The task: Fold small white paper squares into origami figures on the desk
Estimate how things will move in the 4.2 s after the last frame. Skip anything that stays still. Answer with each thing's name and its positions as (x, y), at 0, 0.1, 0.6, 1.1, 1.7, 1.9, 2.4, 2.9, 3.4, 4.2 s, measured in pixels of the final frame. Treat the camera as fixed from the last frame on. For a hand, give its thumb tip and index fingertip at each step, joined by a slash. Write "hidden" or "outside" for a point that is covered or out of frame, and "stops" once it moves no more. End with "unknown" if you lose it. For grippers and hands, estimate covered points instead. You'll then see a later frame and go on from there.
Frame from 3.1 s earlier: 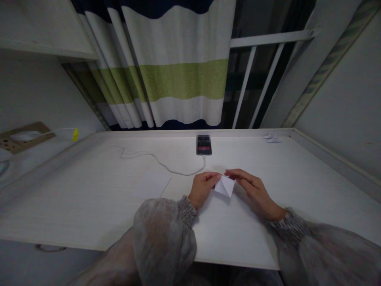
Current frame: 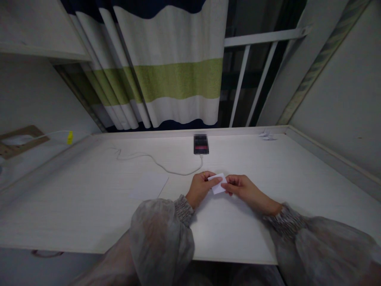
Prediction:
folded white paper square: (218, 184) (218, 186) (218, 186) (219, 185) (221, 176) (224, 174) (224, 175) (224, 177) (222, 176) (220, 177)
left hand: (223, 179)/(218, 180) (224, 179)/(220, 182) (221, 176)/(216, 181) (222, 177)/(218, 179) (221, 178)/(215, 170) (225, 187)/(220, 174) (225, 188)/(220, 176) (226, 189)/(222, 177) (222, 187)/(221, 178) (222, 184)/(218, 182)
right hand: (220, 185)/(226, 190) (220, 188)/(227, 192) (221, 187)/(224, 191) (222, 185)/(226, 188) (228, 174)/(234, 181) (230, 173)/(234, 180) (229, 174)/(235, 180) (229, 176)/(234, 181) (228, 176)/(234, 182) (227, 184)/(225, 175)

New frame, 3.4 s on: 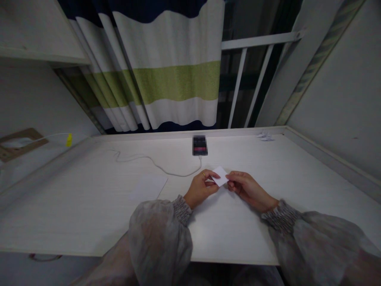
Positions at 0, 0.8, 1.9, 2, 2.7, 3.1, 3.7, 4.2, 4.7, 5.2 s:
left hand: (221, 188)/(219, 179) (220, 185)/(217, 183) (221, 186)/(214, 181) (221, 185)/(214, 182) (217, 177)/(212, 180) (217, 176)/(212, 179) (215, 175)/(211, 177) (214, 174)/(210, 176) (216, 176)/(212, 179) (217, 176)/(212, 178)
right hand: (226, 176)/(232, 183) (225, 184)/(223, 175) (225, 184)/(227, 184) (225, 184)/(227, 184) (224, 181)/(226, 181) (224, 180)/(228, 180) (225, 179)/(231, 176) (225, 179)/(228, 174) (221, 180)/(223, 187) (221, 180)/(224, 188)

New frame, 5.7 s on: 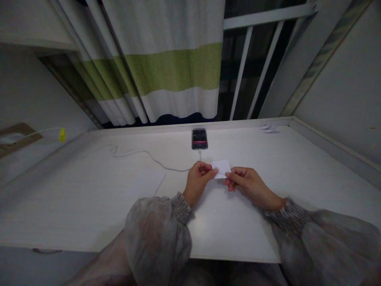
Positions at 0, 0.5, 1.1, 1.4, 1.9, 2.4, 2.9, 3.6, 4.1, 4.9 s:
folded white paper square: (221, 169) (221, 170) (221, 173) (222, 173) (219, 177) (221, 175) (222, 179) (223, 180) (218, 177) (222, 178)
left hand: (218, 170)/(210, 170) (218, 169)/(205, 167) (218, 171)/(204, 168) (221, 175)/(209, 168) (225, 183)/(214, 169) (223, 180)/(213, 168) (223, 184)/(214, 169) (223, 185)/(212, 170) (217, 182)/(207, 168) (222, 180)/(213, 169)
right hand: (224, 174)/(226, 183) (222, 176)/(227, 183) (223, 176)/(228, 183) (224, 177)/(229, 184) (223, 181)/(227, 187) (225, 178)/(230, 184) (226, 180)/(231, 185) (225, 185)/(227, 189) (231, 173)/(233, 181) (224, 180)/(229, 185)

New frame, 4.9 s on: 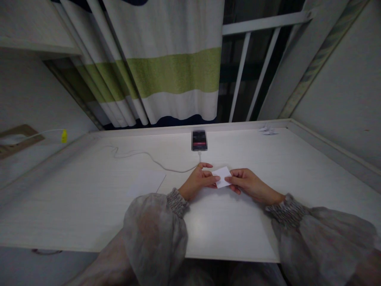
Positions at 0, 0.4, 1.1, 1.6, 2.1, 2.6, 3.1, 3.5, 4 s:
folded white paper square: (221, 177) (218, 178) (217, 175) (218, 173) (216, 177) (221, 187) (223, 183) stops
left hand: (221, 179)/(212, 169) (222, 183)/(211, 169) (216, 174)/(206, 166) (217, 172)/(206, 165) (214, 174)/(204, 167) (221, 182)/(212, 172) (222, 183)/(213, 172) (224, 190)/(214, 175) (214, 185)/(218, 181)
right hand: (224, 179)/(229, 185) (222, 183)/(227, 188) (222, 180)/(229, 186) (220, 180)/(229, 186) (227, 177)/(233, 180) (226, 177)/(224, 179) (222, 180)/(228, 177) (222, 180)/(224, 174) (223, 180)/(225, 177)

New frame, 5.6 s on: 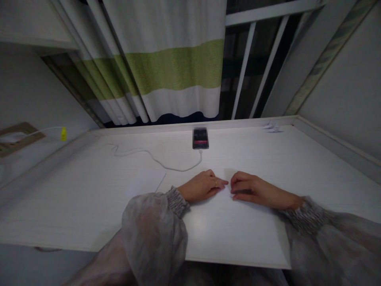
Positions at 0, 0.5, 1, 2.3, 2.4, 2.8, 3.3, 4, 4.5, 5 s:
left hand: (221, 191)/(228, 193) (220, 191)/(229, 194) (226, 195)/(228, 195) (225, 193)/(227, 187) (226, 193)/(226, 187) (225, 189)/(226, 184) (226, 192)/(226, 185) (225, 190)/(226, 186) (226, 190)/(231, 192) (225, 190)/(230, 191)
right hand: (234, 198)/(232, 199) (231, 187)/(228, 192) (229, 184)/(231, 190) (229, 183)/(230, 186) (229, 183)/(230, 186) (228, 183)/(230, 187) (228, 183)/(230, 186) (229, 181)/(231, 186) (231, 181)/(231, 185) (235, 183)/(233, 187)

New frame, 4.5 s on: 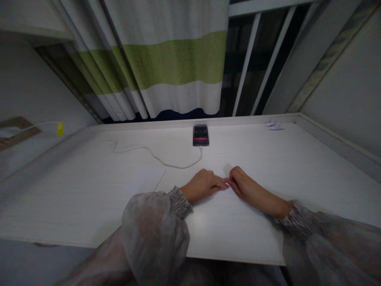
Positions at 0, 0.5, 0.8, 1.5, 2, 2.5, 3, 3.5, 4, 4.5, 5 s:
folded white paper square: (226, 186) (227, 187) (227, 186) (226, 187) (227, 188) (227, 186) (225, 187) (224, 185) (224, 186) (223, 181) (221, 180)
left hand: (225, 189)/(230, 191) (224, 189)/(229, 189) (225, 189)/(228, 189) (224, 190)/(229, 188) (224, 191)/(229, 189) (224, 191)/(229, 189) (224, 182)/(225, 178) (226, 192)/(225, 177) (219, 194)/(225, 179) (226, 188)/(223, 175) (225, 188)/(220, 178)
right hand: (230, 180)/(231, 184) (234, 182)/(233, 186) (237, 191)/(228, 193) (234, 200)/(221, 195) (237, 195)/(231, 200) (240, 191)/(230, 191) (234, 192)/(230, 196) (234, 190)/(228, 192) (234, 190)/(230, 194) (228, 183)/(223, 179) (226, 180)/(224, 176)

